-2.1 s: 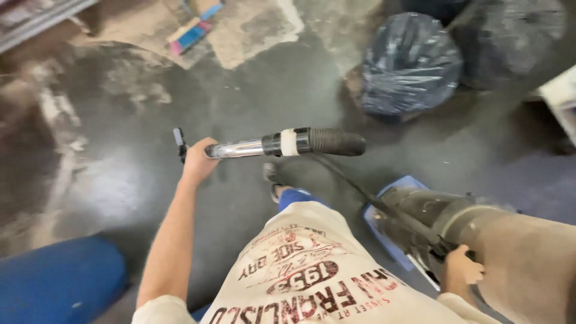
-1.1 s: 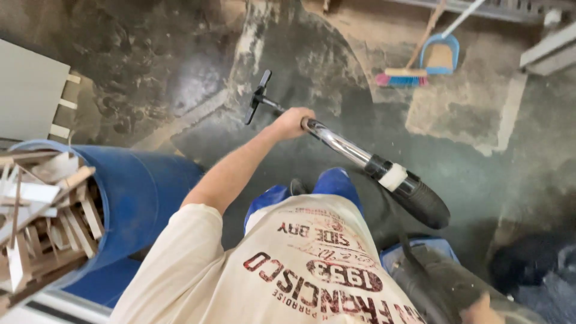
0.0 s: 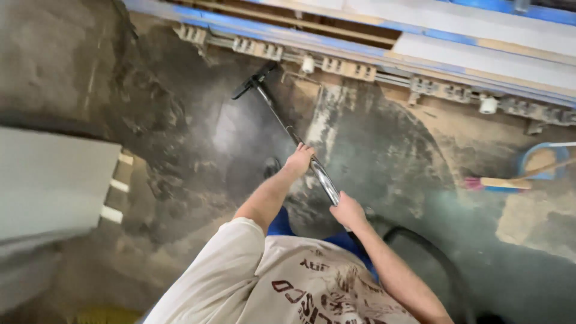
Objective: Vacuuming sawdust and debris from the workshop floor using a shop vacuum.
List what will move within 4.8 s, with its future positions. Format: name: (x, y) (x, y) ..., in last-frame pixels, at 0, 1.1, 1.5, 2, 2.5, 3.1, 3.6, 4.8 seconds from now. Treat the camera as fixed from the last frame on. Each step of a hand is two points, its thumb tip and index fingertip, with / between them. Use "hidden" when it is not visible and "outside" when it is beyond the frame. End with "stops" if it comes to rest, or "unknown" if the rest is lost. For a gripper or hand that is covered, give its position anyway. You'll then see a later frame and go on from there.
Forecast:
chrome vacuum wand with floor nozzle and black hose: (293, 137) (268, 143) (264, 107) (266, 123) (244, 110) (231, 122) (246, 181) (113, 55)
left hand: (310, 160)/(313, 155) (271, 178)/(286, 175) (271, 128)/(276, 123) (279, 146)/(284, 145) (257, 134)/(263, 132) (249, 146)/(252, 144) (272, 204)/(276, 199) (141, 81)/(142, 66)
right hand: (331, 208)/(337, 203) (293, 239)/(299, 241) (263, 174)/(274, 176) (270, 191)/(281, 194) (247, 176)/(261, 177) (240, 185)/(255, 188) (271, 256)/(288, 255) (131, 93)/(147, 95)

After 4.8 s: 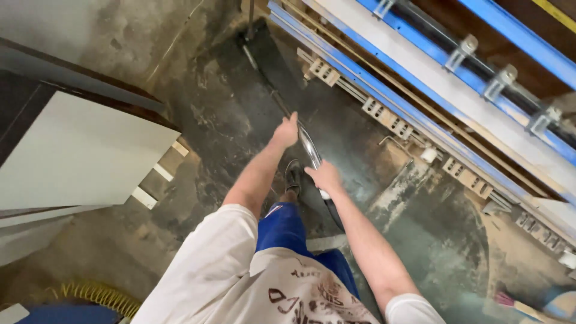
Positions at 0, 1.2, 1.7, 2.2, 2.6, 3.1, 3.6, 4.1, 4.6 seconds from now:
chrome vacuum wand with floor nozzle and black hose: (284, 106) (315, 132) (315, 162) (329, 202) (331, 187) (353, 238) (364, 200) (356, 197) (363, 250)
left hand: (292, 135)/(295, 115) (323, 166)/(326, 156) (325, 195)/(326, 186) (340, 234)/(342, 232) (336, 214)/(337, 213) (360, 263)/(360, 262) (365, 227)/(363, 223) (352, 224)/(354, 216) (363, 284)/(366, 280)
right hand: (304, 171)/(315, 175) (325, 215)/(335, 223) (330, 252)/(337, 260) (354, 298)/(359, 295) (345, 278)/(352, 284) outside (352, 286)/(356, 290) (349, 287)/(353, 295) outside

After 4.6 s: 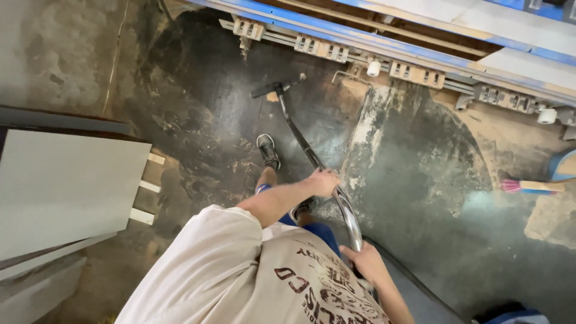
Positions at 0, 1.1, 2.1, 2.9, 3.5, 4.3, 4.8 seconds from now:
chrome vacuum wand with floor nozzle and black hose: (316, 161) (271, 129) (154, 36) (244, 116) (135, 89) (272, 174) (340, 218)
left hand: (332, 194)/(335, 192) (301, 156)/(302, 155) (196, 58)/(192, 43) (270, 128)/(274, 128) (162, 105)/(167, 97) (300, 179)/(299, 178) (375, 241)/(374, 235)
right hand: (339, 248)/(356, 255) (315, 193)/(328, 195) (189, 63)/(207, 63) (302, 156)/(317, 156) (177, 124)/(191, 123) (330, 219)/(347, 215) (419, 284)/(435, 287)

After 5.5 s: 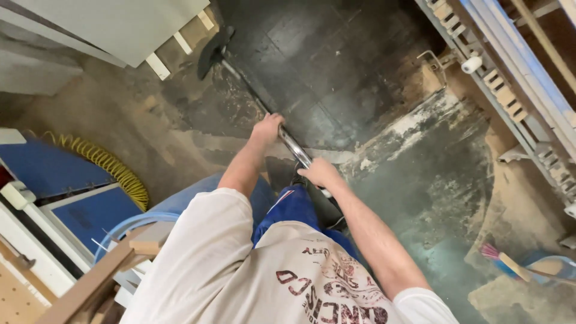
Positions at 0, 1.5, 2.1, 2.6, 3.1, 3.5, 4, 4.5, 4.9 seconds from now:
chrome vacuum wand with floor nozzle and black hose: (266, 111) (343, 118) (433, 201) outside (362, 219) (294, 192) (341, 241) (394, 288) (429, 323)
left hand: (281, 132)/(284, 123) (350, 141)/(357, 131) (438, 220)/(435, 210) outside (371, 236)/(372, 233) (306, 205)/(307, 194) (356, 246)/(355, 239) (414, 296)/(410, 288) outside
right hand: (297, 172)/(314, 179) (359, 183)/(372, 181) (437, 297)/(446, 297) outside (416, 309)/(422, 305) (334, 244)/(341, 237) (398, 313)/(404, 303) outside outside

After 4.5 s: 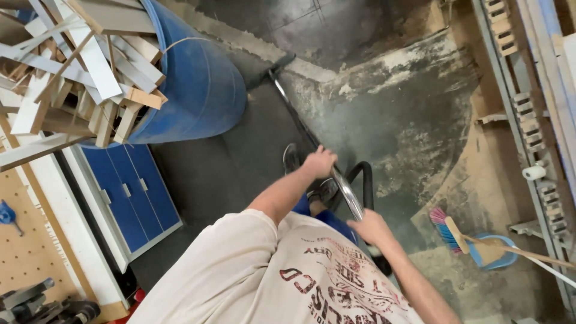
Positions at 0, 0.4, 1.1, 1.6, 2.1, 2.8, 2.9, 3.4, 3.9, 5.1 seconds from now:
chrome vacuum wand with floor nozzle and black hose: (314, 141) (335, 182) (365, 169) (360, 100) outside outside outside outside outside outside
left hand: (333, 167)/(332, 162) (352, 214)/(352, 206) (383, 183)/(383, 179) (390, 129)/(386, 121) (278, 5)/outside outside outside outside outside outside
right hand: (343, 223)/(356, 221) (378, 271)/(386, 275) (434, 238)/(446, 232) (420, 166)/(432, 168) outside outside outside outside outside outside

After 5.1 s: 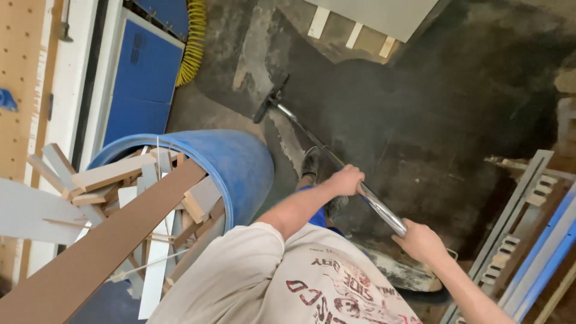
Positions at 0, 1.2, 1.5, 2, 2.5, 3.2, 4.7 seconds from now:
chrome vacuum wand with floor nozzle and black hose: (337, 162) (313, 160) (341, 186) (342, 175) (294, 67) outside outside
left hand: (350, 189)/(357, 181) (333, 184)/(338, 176) (362, 211)/(366, 208) (357, 197)/(360, 195) (316, 90)/(319, 85) outside (307, 41)/(315, 38)
right hand: (391, 237)/(398, 231) (371, 228)/(379, 219) (405, 270)/(412, 263) (395, 255)/(402, 250) (348, 117)/(356, 118) outside (316, 59)/(332, 65)

